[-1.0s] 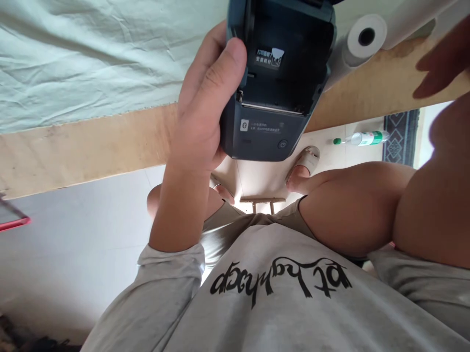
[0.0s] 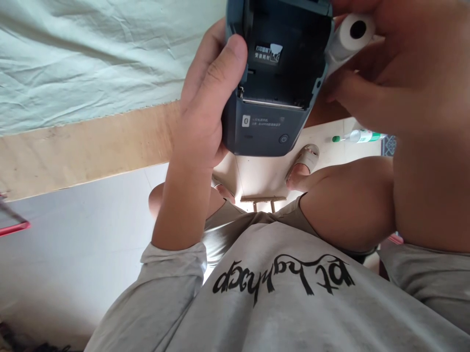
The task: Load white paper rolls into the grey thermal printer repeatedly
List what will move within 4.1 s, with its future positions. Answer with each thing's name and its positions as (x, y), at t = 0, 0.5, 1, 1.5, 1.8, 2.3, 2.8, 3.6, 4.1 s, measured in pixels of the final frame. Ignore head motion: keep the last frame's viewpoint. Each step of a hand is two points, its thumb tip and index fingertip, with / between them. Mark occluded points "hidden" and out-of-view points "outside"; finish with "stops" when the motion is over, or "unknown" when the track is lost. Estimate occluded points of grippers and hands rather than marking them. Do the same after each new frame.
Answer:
grey thermal printer: (275, 76) (275, 70) (273, 70) (273, 76) (267, 77) (269, 76) (280, 67) (275, 70) (273, 67)
white paper roll: (348, 54) (349, 63) (355, 53) hidden hidden hidden (280, 110) (274, 124) (273, 117)
left hand: (236, 30)/(267, 29) (232, 38)/(266, 25) (236, 38)/(259, 24) (249, 41)/(261, 17) (244, 50)/(255, 16) (262, 112)/outside (258, 136)/outside (260, 82)/(258, 29) (216, 26)/outside

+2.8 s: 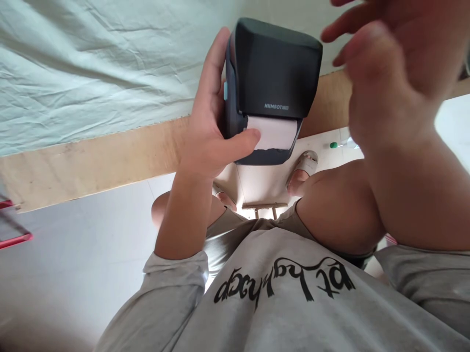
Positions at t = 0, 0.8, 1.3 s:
white paper roll: (272, 132) (267, 141) (267, 136)
left hand: (256, 149)/(244, 36) (255, 106)/(252, 64) (218, 64)/(260, 36)

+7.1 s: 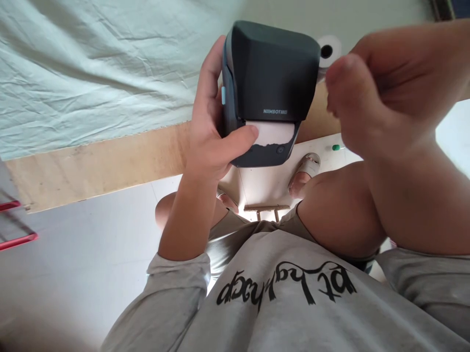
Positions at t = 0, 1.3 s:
grey thermal printer: (269, 94) (256, 88)
white paper roll: (272, 133) (262, 120)
left hand: (255, 118)/(244, 50) (197, 69)/(230, 93)
right hand: (336, 72)/(331, 110) (287, 118)/(305, 133)

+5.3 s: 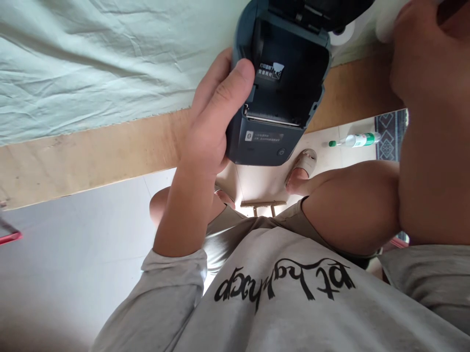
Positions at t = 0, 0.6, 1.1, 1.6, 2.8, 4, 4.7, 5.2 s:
grey thermal printer: (278, 88) (277, 87) (270, 87) (267, 88) hidden (274, 86) stops
white paper roll: (342, 35) (342, 35) (340, 34) (335, 68) hidden hidden hidden hidden
left hand: (248, 50)/(265, 76) (249, 48)/(269, 74) (233, 47)/(263, 74) (221, 45)/(253, 74) unknown

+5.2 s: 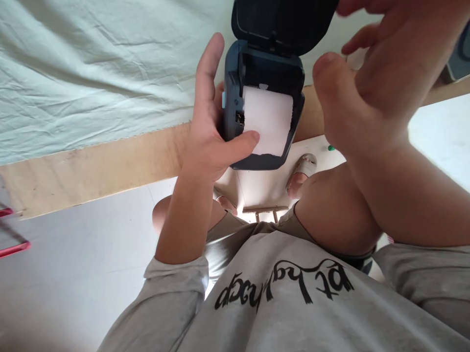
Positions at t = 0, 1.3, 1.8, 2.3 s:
grey thermal printer: (263, 106) (261, 94) (262, 97) (260, 100)
white paper roll: (267, 113) (261, 131) (256, 136) (267, 92)
left hand: (259, 142)/(230, 42) (219, 71)/(267, 68) (220, 68)/(242, 92) (236, 78)/(252, 93)
right hand: (340, 58)/outside (280, 104)/(280, 36) (278, 137)/(275, 41) unknown

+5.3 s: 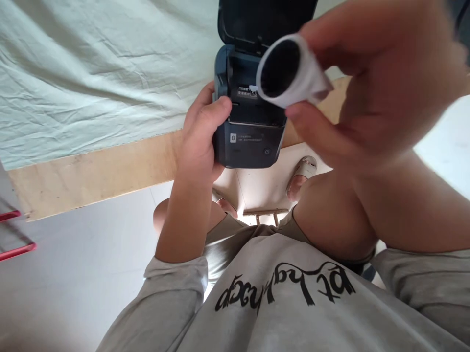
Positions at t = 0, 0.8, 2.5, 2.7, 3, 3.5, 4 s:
white paper roll: (292, 72) (251, 95) (256, 116) (258, 139) (255, 140) (256, 144) (255, 139)
left hand: (223, 88)/(242, 89) (226, 90)/(249, 86) (245, 133)/(231, 64) (241, 147)/(225, 64) (239, 115)/(228, 68) (241, 113)/(243, 85) (235, 104)/(236, 83)
right hand: (291, 105)/(281, 37) (269, 88)/(266, 64) unknown

